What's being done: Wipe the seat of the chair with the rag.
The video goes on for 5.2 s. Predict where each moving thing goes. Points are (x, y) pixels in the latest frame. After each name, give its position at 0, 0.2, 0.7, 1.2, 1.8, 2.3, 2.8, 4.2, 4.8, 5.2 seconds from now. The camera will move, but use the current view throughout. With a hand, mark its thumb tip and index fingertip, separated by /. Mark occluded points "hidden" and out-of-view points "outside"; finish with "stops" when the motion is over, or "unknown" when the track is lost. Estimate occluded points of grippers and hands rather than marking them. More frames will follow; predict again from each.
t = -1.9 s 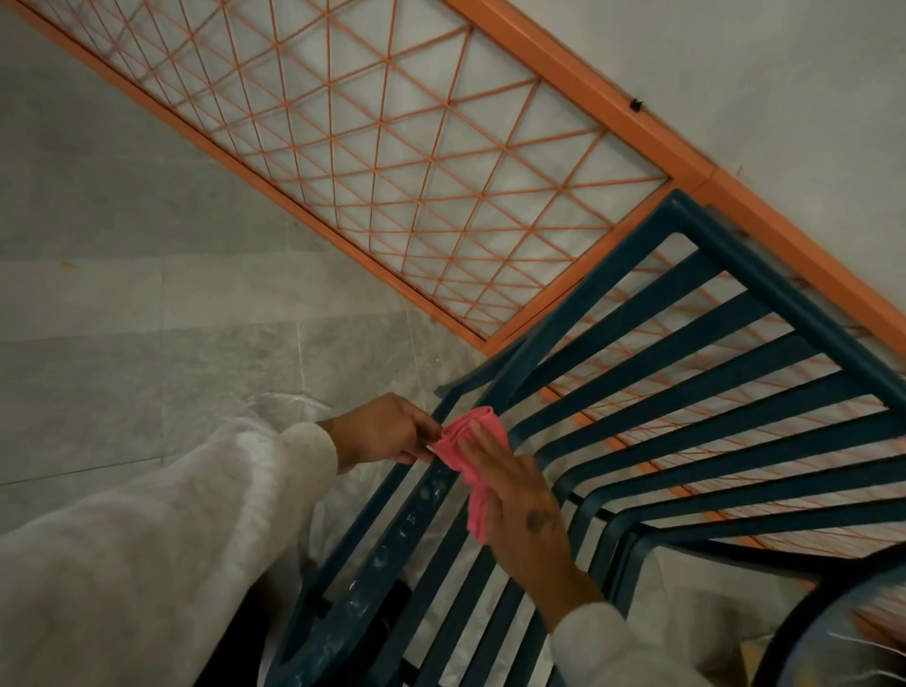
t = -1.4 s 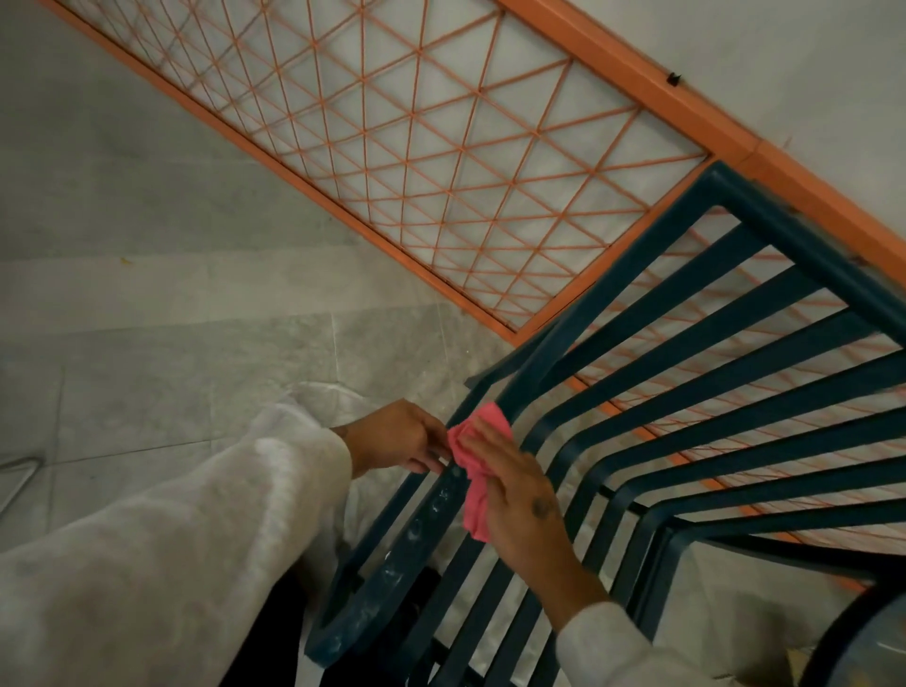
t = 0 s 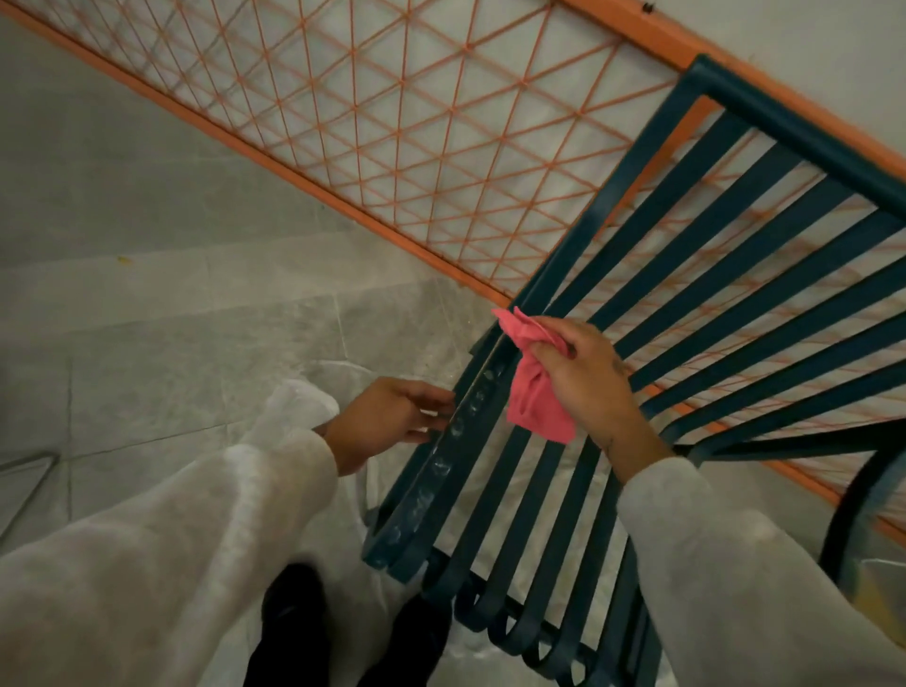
pink rag: (535, 375) (507, 390) (509, 367) (496, 379) (476, 407) (478, 407) (498, 438) (446, 431) (444, 423) (410, 477)
left hand: (420, 417)/(457, 401) (429, 429)/(467, 406) (428, 435)/(460, 411) (406, 453)/(449, 428) (391, 481)/(434, 459) (395, 483)/(434, 460) (411, 472)/(435, 458) (386, 504)/(406, 482) (353, 548)/(394, 519) (347, 543)/(386, 517)
right hand: (530, 333)/(524, 315) (508, 382)/(502, 343) (519, 377)/(508, 332) (513, 391)/(500, 346) (494, 418)/(479, 375) (492, 424)/(479, 376) (505, 404)/(504, 373) (479, 436)/(435, 421) (467, 435)/(438, 408) (454, 484)/(393, 464)

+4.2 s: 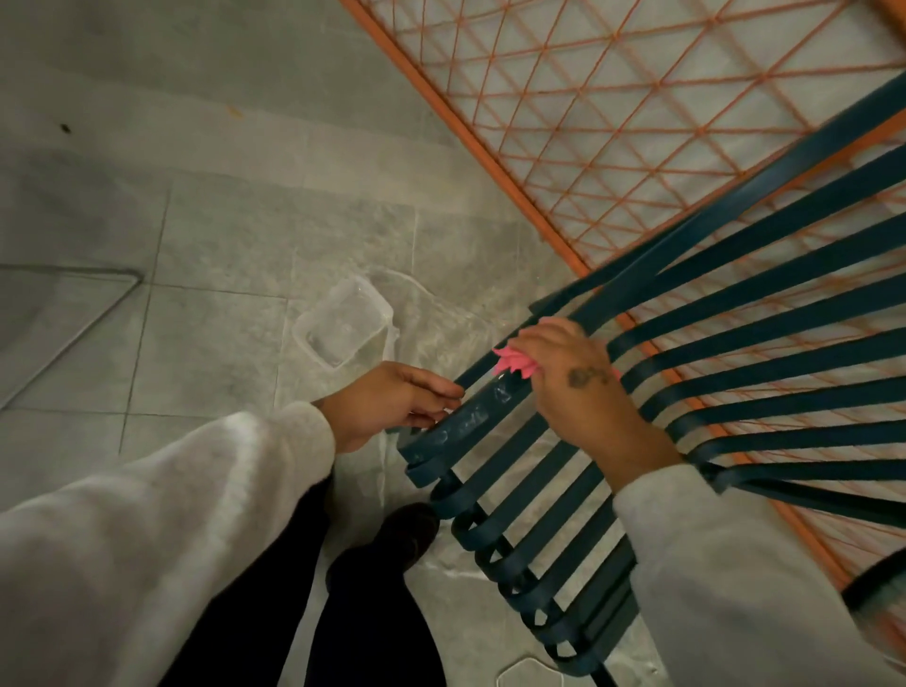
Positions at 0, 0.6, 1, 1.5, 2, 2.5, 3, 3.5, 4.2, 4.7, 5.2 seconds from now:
pink rag: (515, 363) (516, 354) (472, 391) (453, 406) (491, 381) (411, 454) (397, 457) (377, 444) (381, 448) (430, 445) (388, 467)
left hand: (442, 407)/(464, 395) (400, 435)/(444, 424) (395, 429)/(436, 420) (395, 441)/(439, 431) (420, 401)/(469, 395) (400, 414)/(459, 411) (378, 419)/(432, 427) (378, 424)/(419, 437) (374, 422)/(413, 436) (388, 424)/(415, 433) (378, 425)/(422, 432)
right hand: (546, 377)/(508, 350) (536, 372)/(514, 338) (510, 412)/(461, 374) (454, 449)/(431, 408) (502, 396)/(501, 347) (397, 467)/(423, 440) (419, 460)/(445, 466) (394, 451)/(405, 441) (404, 464)/(418, 451) (432, 453)/(475, 427) (400, 474)/(437, 458)

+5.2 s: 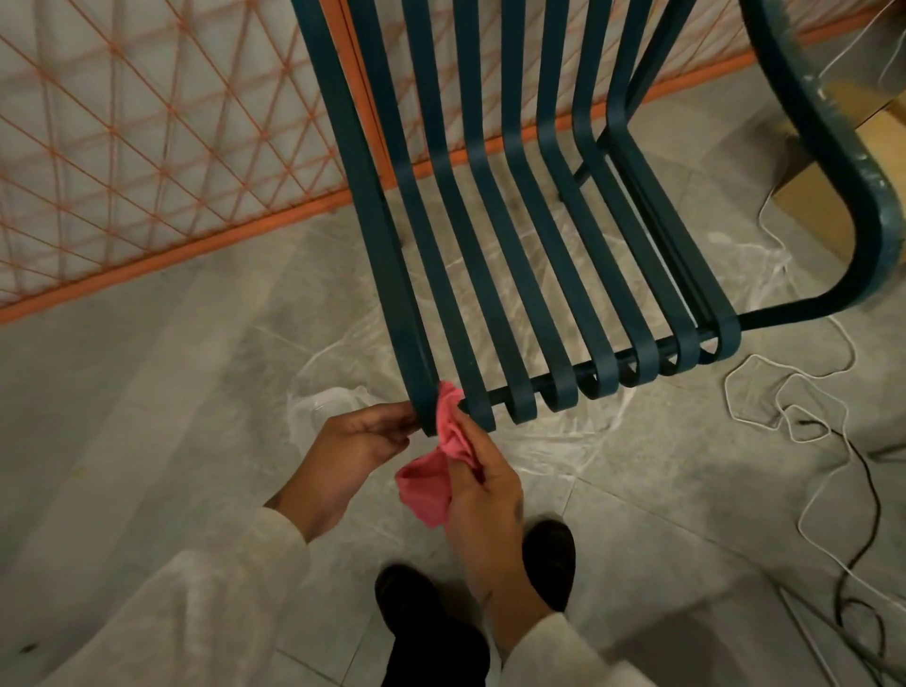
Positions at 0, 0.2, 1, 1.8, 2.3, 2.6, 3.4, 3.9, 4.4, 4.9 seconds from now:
pink rag: (436, 460) (424, 468) (442, 426) (439, 520) (366, 461) (401, 416) (388, 408) (370, 360) (383, 400) (376, 376)
left hand: (396, 453)/(422, 409) (399, 454)/(426, 413) (409, 460)/(425, 418) (418, 475)/(435, 483) (355, 450)/(354, 446) (401, 404)/(409, 415) (401, 422)/(414, 427) (389, 369)/(402, 376) (400, 408)/(415, 420) (392, 394)/(405, 393)
right hand: (451, 449)/(447, 404) (447, 448)/(441, 417) (446, 429)/(440, 395) (454, 511)/(444, 471) (446, 459)/(443, 448) (461, 456)/(437, 412) (474, 475)/(427, 405) (471, 408)/(431, 369) (473, 452)/(434, 396) (469, 449)/(435, 395)

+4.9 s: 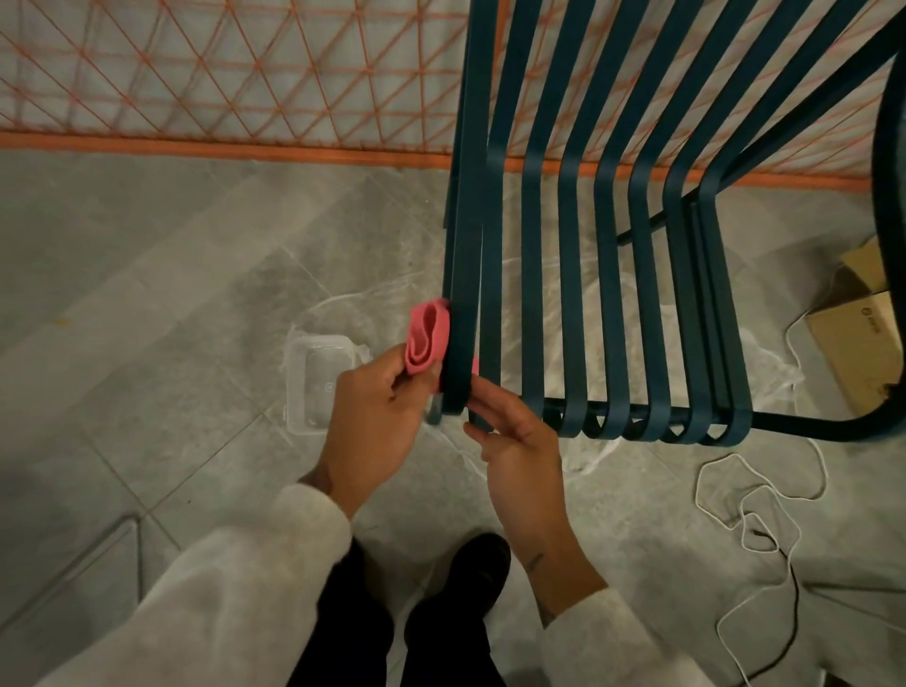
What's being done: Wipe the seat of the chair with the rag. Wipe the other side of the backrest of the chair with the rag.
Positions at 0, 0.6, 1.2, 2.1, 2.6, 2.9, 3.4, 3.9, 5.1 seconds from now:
pink rag: (428, 337) (421, 383) (422, 404) (496, 485) outside hidden hidden hidden outside
left hand: (438, 360)/(447, 364) (429, 402)/(438, 393) (432, 413)/(437, 425) (513, 525)/(528, 506) outside unknown
right hand: (482, 439)/(470, 377) (454, 470)/(456, 407) (439, 465)/(440, 413) (525, 495)/(495, 478) (873, 682)/(829, 576) unknown

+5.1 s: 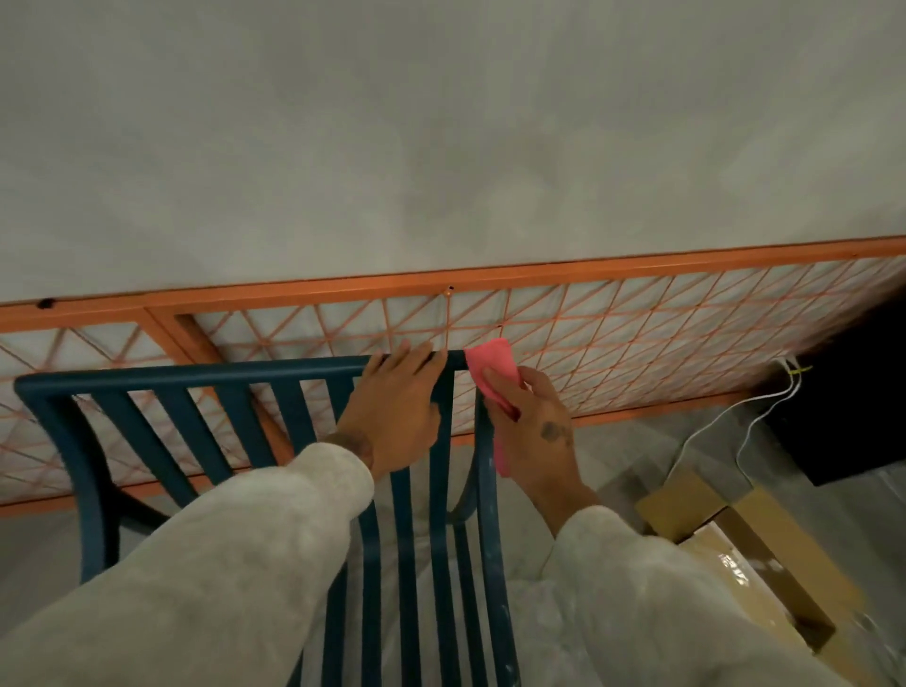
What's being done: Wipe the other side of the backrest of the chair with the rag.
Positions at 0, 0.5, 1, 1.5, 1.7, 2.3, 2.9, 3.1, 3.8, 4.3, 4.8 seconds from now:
pink rag: (494, 380) (493, 416) (508, 434) (501, 377) (525, 389) (468, 440) (471, 438) (461, 489) (490, 486) (492, 508) (522, 476)
left hand: (433, 401)/(441, 344) (439, 402)/(444, 343) (430, 404)/(445, 343) (425, 409)/(444, 346) (424, 406)/(444, 343) (425, 411)/(440, 344) (426, 411)/(440, 342) (424, 409)/(440, 340) (421, 412)/(442, 343) (421, 406)/(441, 342) (436, 479)/(457, 427)
right hand: (493, 394)/(489, 370) (490, 422)/(480, 402) (511, 388)/(494, 376) (506, 368)/(494, 329) (533, 379)/(540, 346) (486, 479)/(461, 444) (489, 489)/(458, 442) (466, 480)/(452, 457) (493, 493)/(480, 483) (491, 506)/(482, 508) (538, 451)/(535, 435)

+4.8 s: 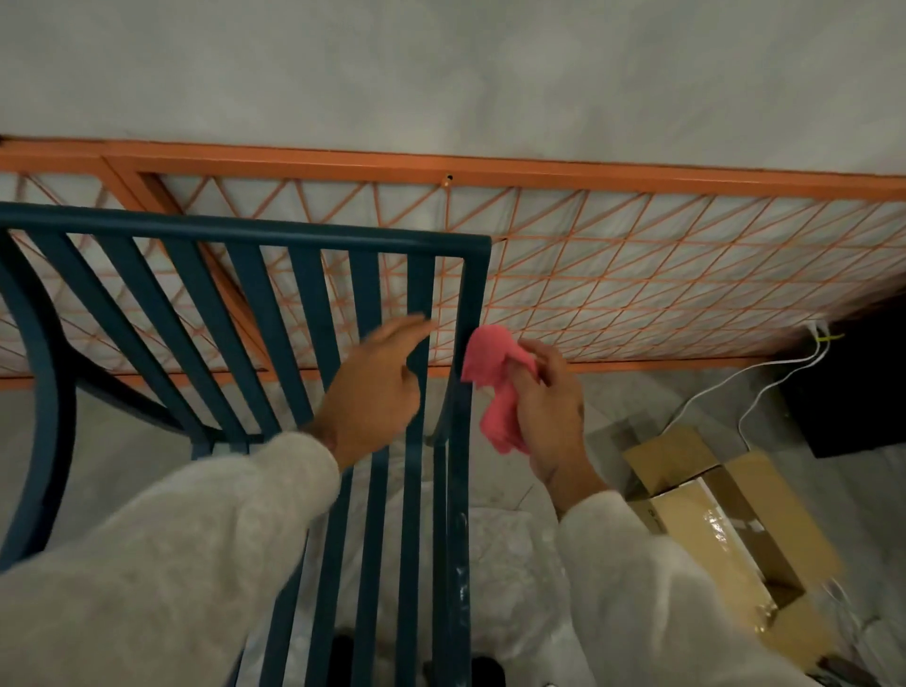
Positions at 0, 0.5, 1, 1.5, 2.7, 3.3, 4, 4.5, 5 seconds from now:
pink rag: (497, 380) (479, 555) (434, 387) (439, 466) outside (464, 676) outside outside outside
left hand: (399, 367)/(429, 315) (429, 523)/(466, 490) (434, 567)/(446, 541) (436, 614)/(449, 580) outside outside outside outside outside
right hand: (519, 354)/(518, 337) (474, 501)/(453, 511) (466, 410)/(424, 386) (475, 476)/(426, 472) outside outside/(458, 656) outside outside outside

